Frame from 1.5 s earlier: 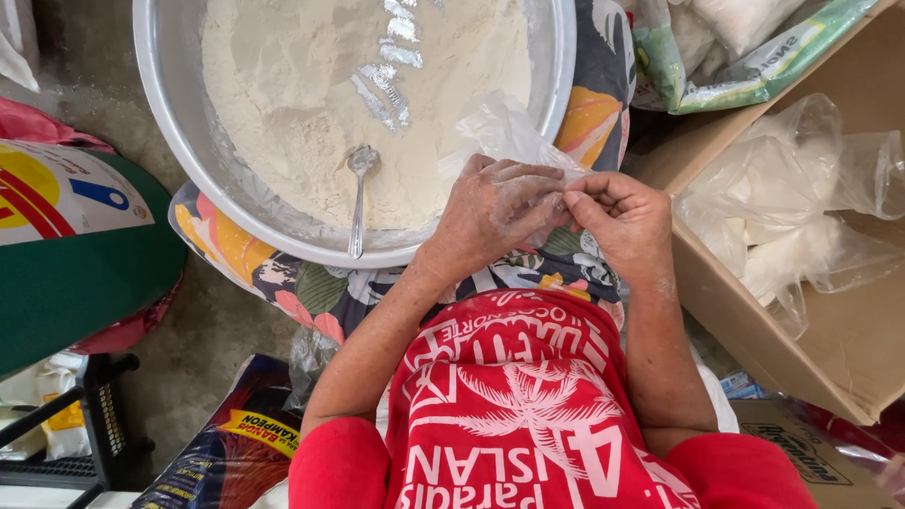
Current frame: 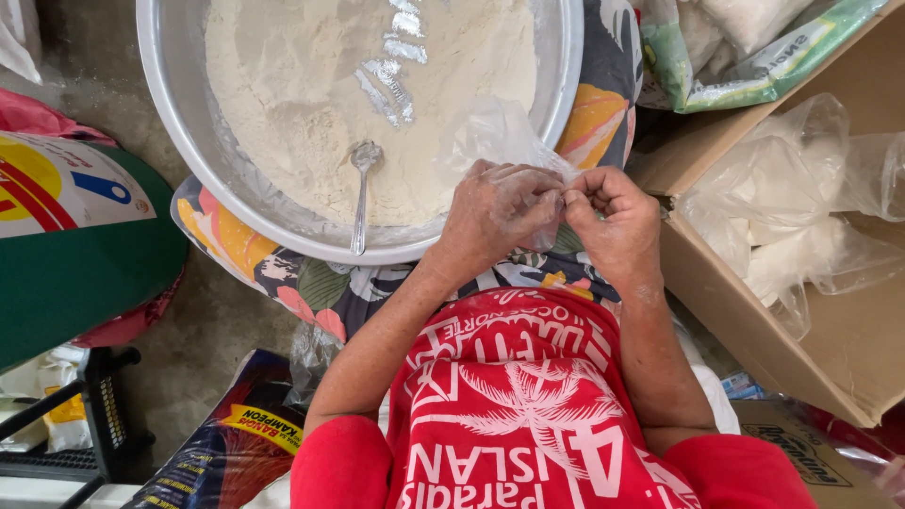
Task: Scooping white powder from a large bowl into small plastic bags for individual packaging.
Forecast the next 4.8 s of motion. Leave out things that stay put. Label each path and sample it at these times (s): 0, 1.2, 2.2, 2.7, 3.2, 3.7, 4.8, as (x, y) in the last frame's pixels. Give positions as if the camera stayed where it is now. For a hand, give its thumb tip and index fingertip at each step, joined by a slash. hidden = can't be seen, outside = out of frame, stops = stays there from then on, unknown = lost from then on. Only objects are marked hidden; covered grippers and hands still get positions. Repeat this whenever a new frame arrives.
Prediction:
metal spoon: (363, 188) (363, 188) (341, 185) (331, 184) (315, 102) (300, 20) outside
small clear plastic bag: (512, 153) (553, 168) (467, 131) (646, 43) (632, 42) (602, 22) (670, 33)
left hand: (565, 196)/(556, 191) (489, 159)/(493, 156) (373, 127)/(393, 141) (336, 230)/(337, 231) (225, 53)/(223, 45) (282, 31)/(302, 25) outside
right hand: (574, 197)/(569, 194) (643, 159)/(634, 161) (535, 156)/(502, 79) (693, 106)/(702, 114) (671, 112)/(693, 101) (634, 97)/(671, 37) (699, 105)/(733, 82)

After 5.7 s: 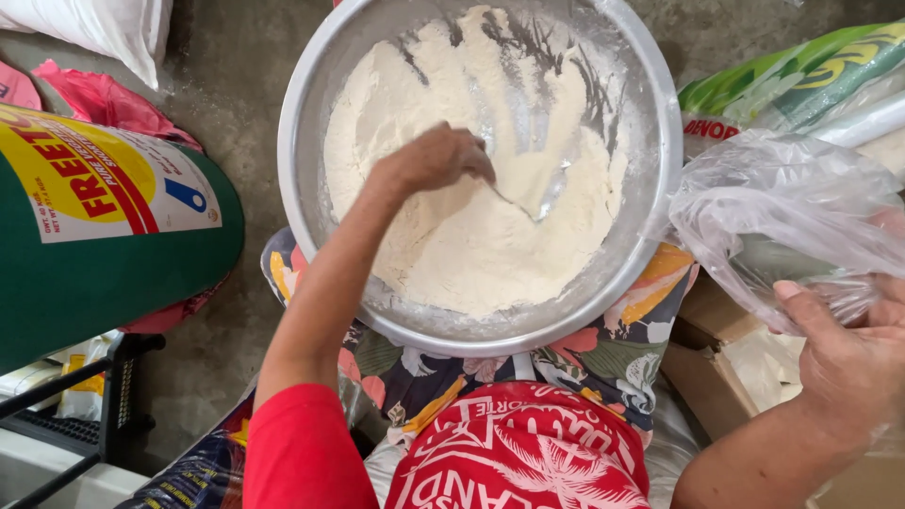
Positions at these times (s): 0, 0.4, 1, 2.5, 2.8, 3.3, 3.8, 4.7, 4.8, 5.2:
metal spoon: (502, 197) (485, 170) (451, 209) (383, 185) (355, 130) (347, 90) (395, 124) (416, 199) (413, 194) (521, 141)
small clear plastic bag: (781, 215) (777, 216) (762, 227) (706, 223) (724, 228) (736, 220) (734, 221) (557, 139) (545, 140) (561, 140)
left hand: (483, 159)/(497, 168) (483, 158)/(493, 170) (407, 179)/(435, 189) (350, 204)/(356, 198) (339, 164)/(346, 165) (328, 132)/(338, 125) (374, 131)/(400, 122) (368, 201)/(384, 194) (363, 200)/(380, 192) (485, 158)/(501, 151)
right hand: (798, 293)/(835, 279) (795, 295)/(823, 287) (785, 307)/(814, 285) (749, 298)/(752, 299) (764, 304)/(767, 302) (768, 300)/(777, 306) (759, 301)/(791, 277) (572, 182)/(596, 142) (565, 181)/(584, 141) (565, 188)/(572, 146)

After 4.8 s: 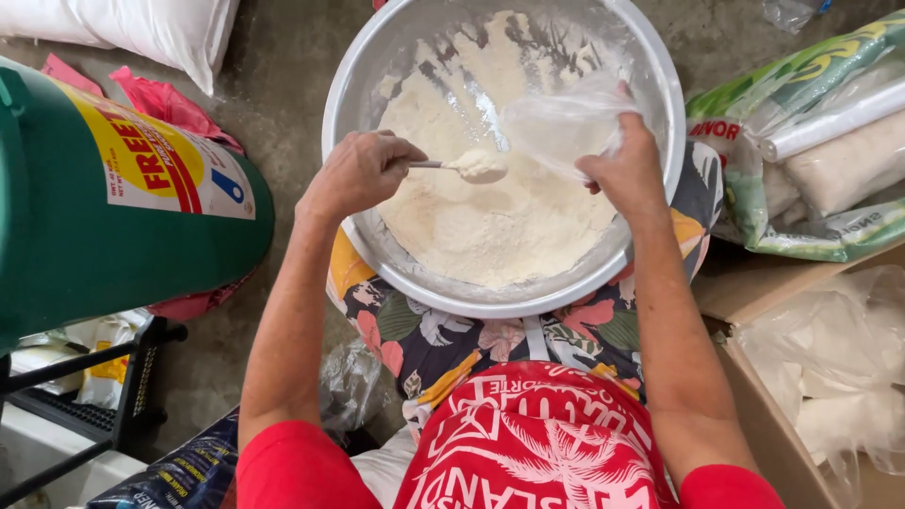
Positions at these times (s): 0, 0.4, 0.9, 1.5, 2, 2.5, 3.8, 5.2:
metal spoon: (450, 165) (546, 130) (506, 112) (469, 179) (535, 133) (498, 124) (519, 125) (526, 101)
small clear plastic bag: (568, 124) (582, 125) (596, 141) (592, 151) (593, 144) (599, 150) stops
left hand: (406, 167)/(421, 163) (513, 144)/(528, 140) (454, 98)/(469, 102) (440, 170)/(454, 171) (501, 130)/(507, 132) (457, 114)/(468, 118) (470, 122)/(484, 116) (469, 101)/(486, 100)
right hand: (585, 161)/(603, 126) (585, 169)/(592, 132) (620, 181)/(629, 115) (605, 197)/(631, 118) (604, 189)/(632, 116) (614, 195)/(642, 115) (613, 199)/(643, 115) (618, 199)/(651, 119)

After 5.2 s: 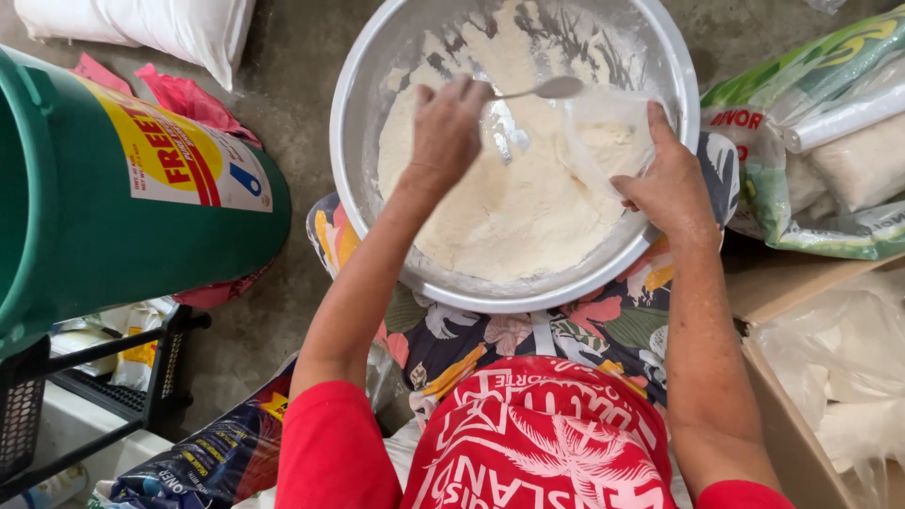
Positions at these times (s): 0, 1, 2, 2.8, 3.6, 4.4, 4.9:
metal spoon: (529, 92) (519, 144) (473, 193) (592, 128) (507, 187) (553, 73) (548, 39)
left hand: (470, 94)/(488, 92) (477, 133)/(493, 134) (465, 195)/(474, 193) (538, 142)/(555, 133) (481, 180)/(489, 177) (519, 89)/(498, 97) (557, 102)/(544, 96)

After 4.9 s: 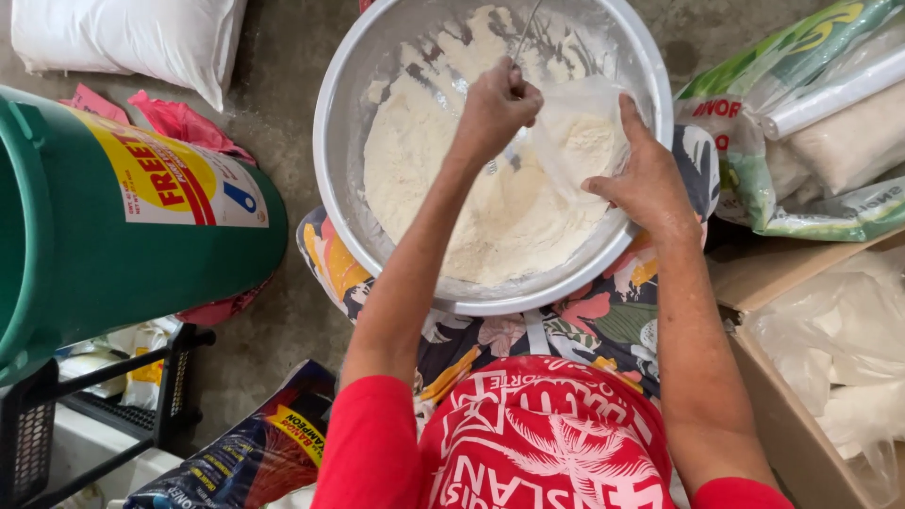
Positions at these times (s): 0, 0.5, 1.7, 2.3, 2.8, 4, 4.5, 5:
metal spoon: (522, 41) (446, 146) (536, 128) (433, 199) (468, 164) (498, 203) (567, 131) (505, 204)
left hand: (536, 102)/(522, 96) (408, 147)/(415, 148) (509, 140)/(516, 127) (409, 189)/(419, 190) (435, 166)/(441, 163) (459, 203)/(467, 198) (518, 159)/(533, 143) (479, 195)/(489, 194)
right hand: (595, 195)/(629, 97) (594, 199)/(620, 96) (591, 200)/(623, 96) (599, 196)/(625, 95) (594, 188)/(623, 96) (616, 196)/(638, 96) (610, 190)/(636, 100) (615, 197)/(638, 99)

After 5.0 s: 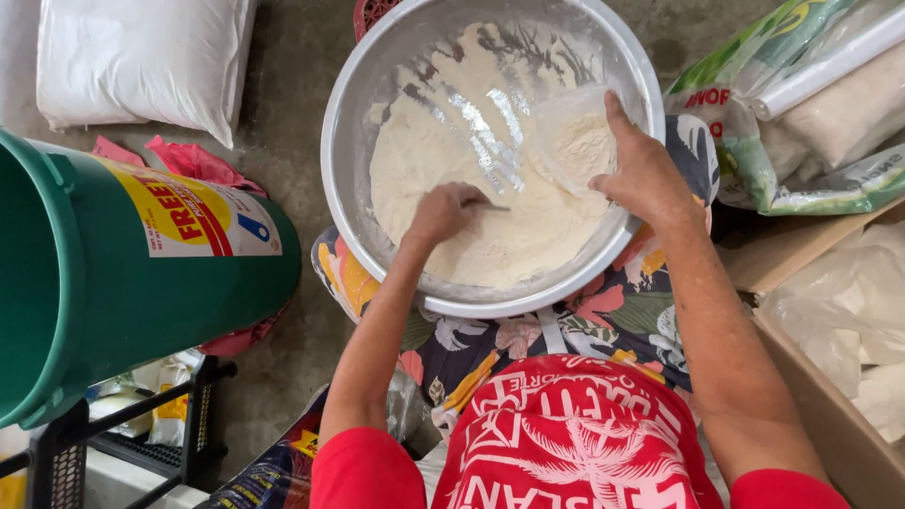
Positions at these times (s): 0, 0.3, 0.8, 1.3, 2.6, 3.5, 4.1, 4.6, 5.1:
metal spoon: (498, 208) (500, 200) (570, 141) (475, 131) (568, 130) (488, 178) (533, 117) (541, 128) (525, 125)
small clear plastic bag: (577, 141) (578, 144) (580, 144) (574, 147) (576, 146) (573, 148) (574, 152) (571, 152) (558, 133)
left hand: (471, 202)/(481, 200) (469, 200)/(479, 195) (571, 151)/(565, 147) (440, 124)/(442, 114) (551, 147)/(554, 132) (458, 143)/(470, 156) (529, 120)/(530, 109) (533, 146)/(548, 126) (513, 137)/(522, 106)
right hand: (603, 190)/(614, 94) (605, 192)/(618, 95) (587, 191)/(604, 96) (604, 195)/(612, 98) (595, 198)/(608, 99) (599, 195)/(614, 100) (601, 196)/(618, 104) (581, 192)/(605, 114) (614, 169)/(590, 96)

